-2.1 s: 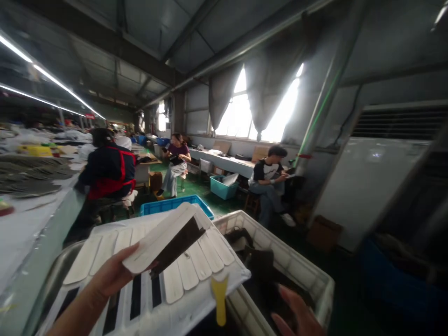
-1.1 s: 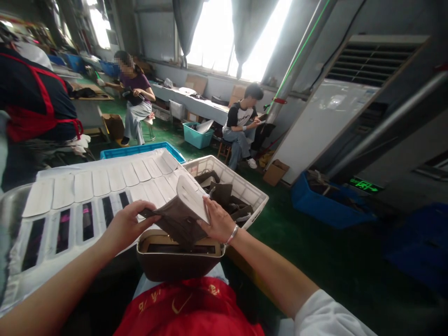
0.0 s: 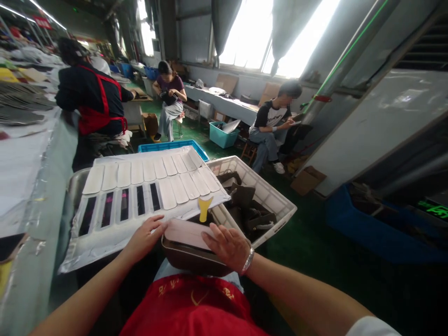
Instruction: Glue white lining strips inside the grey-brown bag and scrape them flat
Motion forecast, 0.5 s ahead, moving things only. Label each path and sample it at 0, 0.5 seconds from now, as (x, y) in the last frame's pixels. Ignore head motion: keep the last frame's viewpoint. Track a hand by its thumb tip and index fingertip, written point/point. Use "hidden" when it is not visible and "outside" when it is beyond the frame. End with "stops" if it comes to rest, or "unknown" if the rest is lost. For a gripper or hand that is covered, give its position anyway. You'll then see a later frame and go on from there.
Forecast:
white lining insert with grey-brown panel: (190, 234) (193, 244)
left hand: (168, 224)/(170, 228) (178, 231)/(176, 228)
right hand: (216, 246)/(202, 236) (216, 266)/(203, 241)

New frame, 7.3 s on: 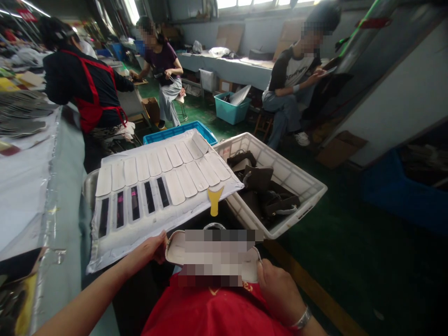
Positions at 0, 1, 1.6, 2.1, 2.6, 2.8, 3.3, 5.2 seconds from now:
white lining insert with grey-brown panel: (213, 256) (214, 256) (213, 256) (212, 259) (218, 261) (198, 254) (198, 256) (208, 257)
grey-brown bag with handle: (213, 263) (214, 264) (213, 264) (212, 266) (218, 267) (200, 260) (200, 261) (208, 261)
left hand: (168, 232)/(167, 253) (175, 240)/(169, 252) (171, 239)/(172, 249) (179, 244)/(174, 248) (194, 255)/(189, 258) (239, 283)/(249, 270) (238, 285)/(245, 271) (178, 241)/(180, 240)
right hand: (260, 264)/(260, 275) (260, 263)/(260, 274) (260, 263)/(261, 273) (258, 264)/(260, 274) (261, 264)/(263, 274) (259, 264)/(262, 273) (259, 263)/(260, 274) (252, 259)/(262, 271)

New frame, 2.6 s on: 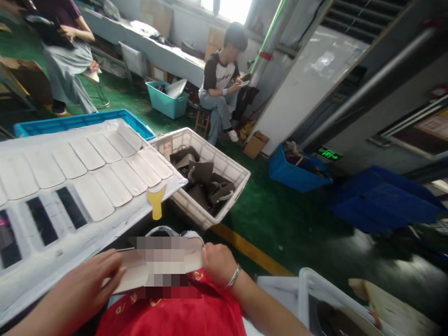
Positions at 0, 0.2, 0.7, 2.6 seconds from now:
white lining insert with grey-brown panel: (160, 264) (132, 269) (133, 271) (146, 266)
grey-brown bag with handle: (160, 271) (136, 273) (136, 275) (146, 270)
left hand: (125, 272)/(119, 278) (183, 276)/(192, 259) (183, 278)/(190, 261) (98, 266)/(103, 262)

